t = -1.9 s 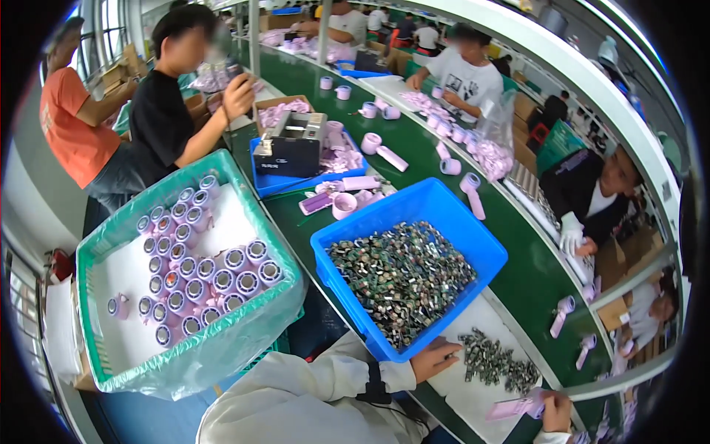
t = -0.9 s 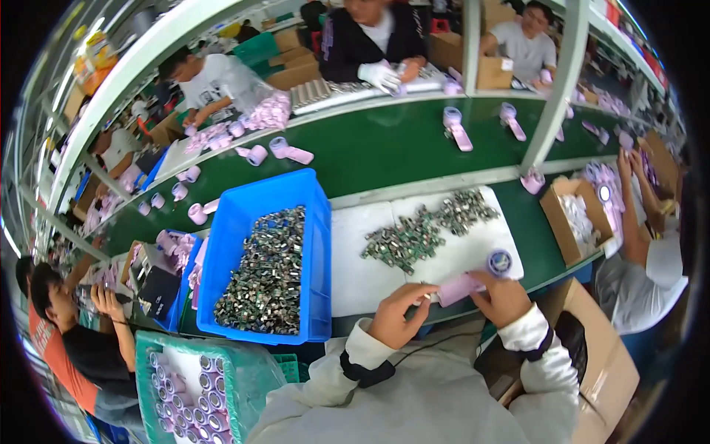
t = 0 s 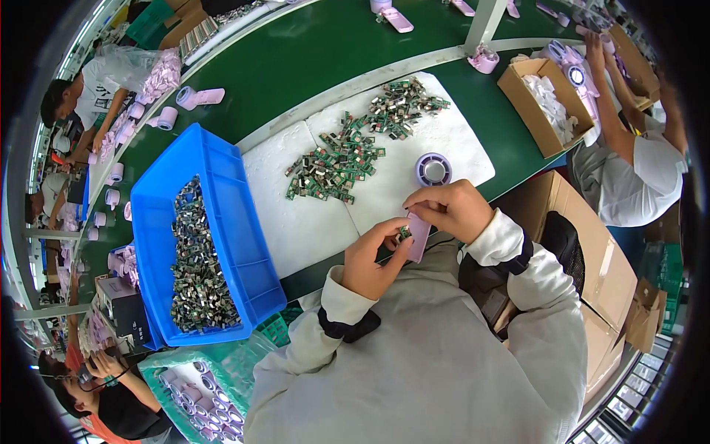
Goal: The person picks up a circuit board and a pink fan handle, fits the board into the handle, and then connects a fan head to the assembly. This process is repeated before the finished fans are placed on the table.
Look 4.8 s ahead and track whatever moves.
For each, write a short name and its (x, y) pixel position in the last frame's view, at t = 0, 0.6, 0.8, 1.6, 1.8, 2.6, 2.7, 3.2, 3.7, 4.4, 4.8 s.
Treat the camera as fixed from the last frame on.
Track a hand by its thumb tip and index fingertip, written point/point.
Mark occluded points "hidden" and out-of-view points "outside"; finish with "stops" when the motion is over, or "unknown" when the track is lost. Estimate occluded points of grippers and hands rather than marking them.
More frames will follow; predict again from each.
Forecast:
pink handheld fan with purple head: (425, 205) (419, 205) (420, 205) (416, 217) (419, 218) (430, 211) (427, 216) (425, 206) (430, 208) (430, 199) (427, 198)
small green circuit board: (404, 232) (380, 205) (388, 204) (394, 211) (396, 214) (417, 208) (414, 207) (411, 200) (416, 201) (414, 195) (411, 189)
left hand: (407, 243)/(401, 221) (385, 216)/(377, 198) (390, 215)/(384, 197) (388, 221)/(391, 204) (389, 225)/(393, 209) (408, 219)/(412, 206) (406, 217)/(410, 204) (407, 210)/(408, 198) (410, 209)/(412, 197) (415, 210)/(415, 192) (408, 201)/(407, 183)
right hand: (419, 209)/(413, 201) (413, 209)/(407, 200) (413, 207)/(407, 198) (412, 216)/(405, 206) (413, 218)/(408, 210) (429, 214)/(423, 207) (429, 223)/(416, 218) (426, 203)/(420, 195) (432, 211)/(424, 203) (434, 196)/(434, 186) (431, 187)/(432, 176)

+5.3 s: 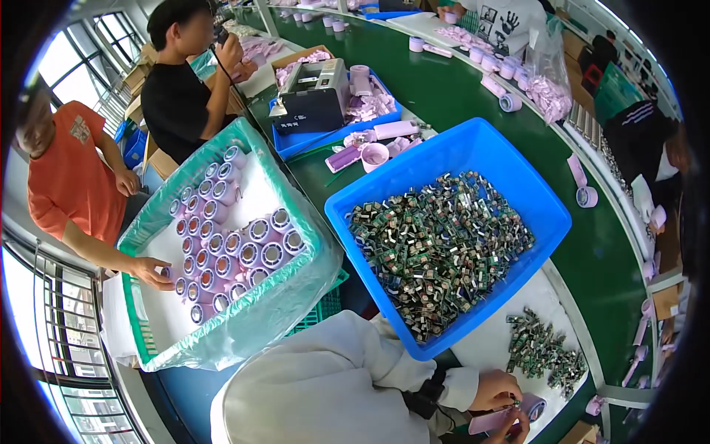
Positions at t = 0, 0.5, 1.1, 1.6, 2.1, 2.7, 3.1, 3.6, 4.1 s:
pink handheld fan with purple head: (508, 415) (502, 423) (526, 418) (532, 424) (531, 417) (527, 413) (586, 410) (613, 312) (625, 330)
pink handheld fan with purple head: (581, 183) (581, 183) (581, 183) (581, 183) (581, 183) (581, 183) (581, 183) (581, 183) (629, 245)
small green circuit board: (515, 404) (513, 402) (510, 401) (511, 399) (509, 398) (515, 407) (568, 353) (602, 302) hidden
left hand: (507, 404)/(517, 400) (497, 412)/(509, 409) (499, 398)/(511, 395) (498, 393)/(510, 391) (495, 395)/(512, 394) (493, 399)/(514, 395) (490, 336)/(512, 323) (487, 334)/(500, 327) (494, 341)/(504, 331)
right hand: (516, 413)/(521, 412) (505, 425)/(512, 424) (504, 414)/(522, 410) (506, 411)/(523, 408) (502, 405)/(512, 410) (511, 415)/(517, 421) (584, 410)/(590, 405) (605, 308)/(607, 307) (603, 258)/(621, 250)

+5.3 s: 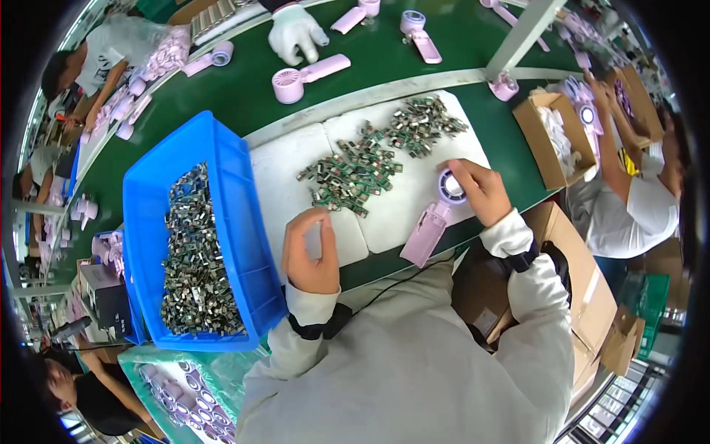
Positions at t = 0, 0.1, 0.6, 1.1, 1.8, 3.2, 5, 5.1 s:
pink handheld fan with purple head: (437, 214) (448, 220) (433, 209) (399, 261) (398, 278) (419, 234) (410, 232) (409, 231)
small green circuit board: (323, 211) (366, 223) hidden hidden (419, 217) (402, 238) (401, 232) (401, 231)
left hand: (332, 226)/(326, 215) (354, 234)/(351, 219) (423, 269)/(437, 256) (436, 255)/(444, 245) (416, 228)/(417, 209) (391, 252)/(401, 235) (390, 243)/(395, 224) (390, 244)/(395, 224)
right hand: (452, 171)/(448, 168) (455, 171)/(452, 163) (434, 236)/(422, 224) (436, 203)/(436, 200) (439, 214)/(440, 209) (416, 241)/(413, 233) (420, 232)/(415, 224) (420, 233)/(415, 225)

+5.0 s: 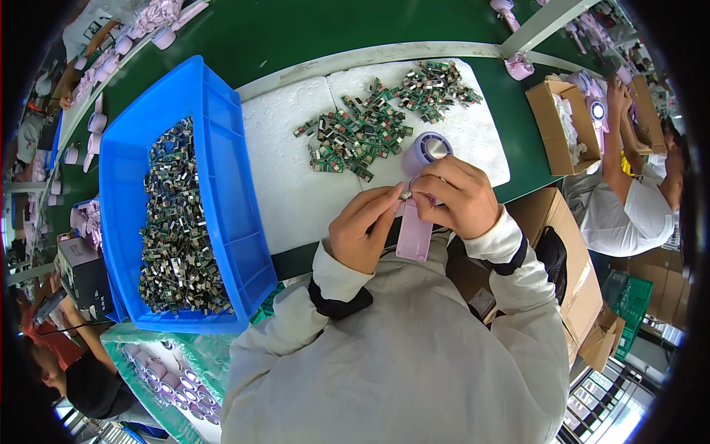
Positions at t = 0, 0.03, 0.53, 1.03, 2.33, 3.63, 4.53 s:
pink handheld fan with purple head: (422, 194) (421, 193) (418, 192) (414, 203) (413, 191) (506, 64) hidden
pink handheld fan with purple head: (176, 28) (176, 28) (176, 28) (176, 28) (176, 28) (176, 28) (188, 5)
left hand: (391, 207)/(399, 186) (391, 208)/(399, 186) (391, 205)/(399, 184) (395, 207)/(404, 186) (387, 208)/(394, 182) (353, 190)/(329, 160) (373, 191)/(359, 181)
right hand: (425, 197)/(421, 188) (425, 198)/(421, 188) (424, 199)/(421, 189) (423, 196)/(424, 187) (409, 200)/(410, 191) (503, 36)/(505, 42) outside

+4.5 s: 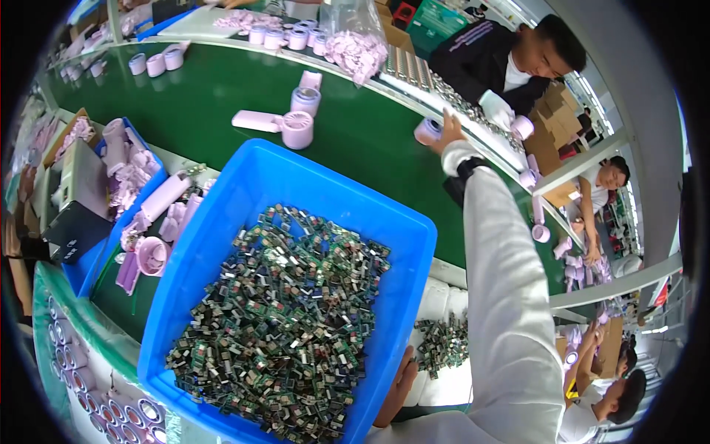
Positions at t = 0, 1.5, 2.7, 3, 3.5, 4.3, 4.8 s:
pink handheld fan with purple head: (435, 135) (451, 380) (460, 414) (466, 414) (464, 420) (464, 411) (464, 401)
small green circuit board: hidden (381, 362) (441, 380) (446, 374) (459, 376) (447, 369) (454, 382)
left hand: (415, 376)/(411, 366) (380, 368)/(390, 358) (441, 390)/(448, 378) (450, 379)/(456, 369) (458, 382)/(466, 369) (436, 375)/(445, 363) (441, 388)/(450, 378)
right hand: (425, 131)/(443, 110) (441, 396)/(445, 385) (448, 370)/(452, 363) (443, 371)/(447, 368) (445, 369)/(448, 366) (450, 369)/(449, 366) (451, 386)/(452, 382)

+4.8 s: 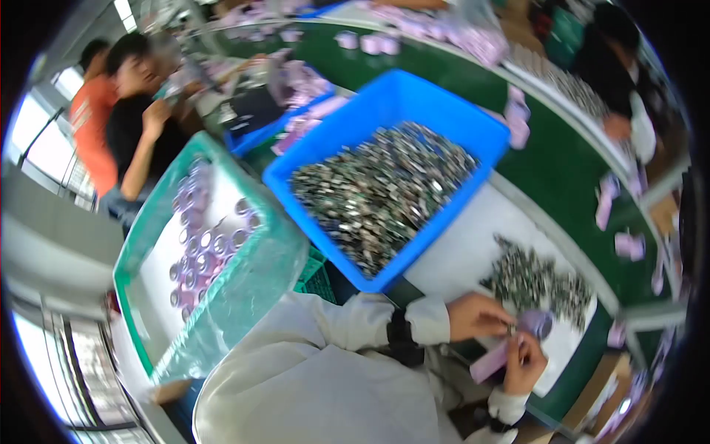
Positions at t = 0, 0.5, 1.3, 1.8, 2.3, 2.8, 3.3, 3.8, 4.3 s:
pink handheld fan with purple head: (513, 344) (479, 339) (478, 335) (480, 332) (493, 340) (535, 361) (605, 214) (586, 185) (595, 193)
small green circuit board: (511, 330) (505, 324) (501, 321) (503, 323) (505, 328) (557, 316) hidden hidden hidden
left hand: (497, 330)/(510, 323) (488, 325)/(502, 317) (482, 326)/(496, 319) (484, 323)/(500, 316) (483, 337)/(504, 324) (473, 306)/(488, 282) (468, 299)/(483, 285) (471, 302)/(490, 283) (467, 284)/(478, 273)
right hand: (508, 339)/(511, 336) (499, 338)/(505, 330) (497, 335)/(503, 327) (502, 335)/(508, 329) (497, 339)/(503, 336) (555, 338)/(559, 331) (605, 204)/(606, 201) (570, 175)/(584, 157) (555, 192)/(583, 176)

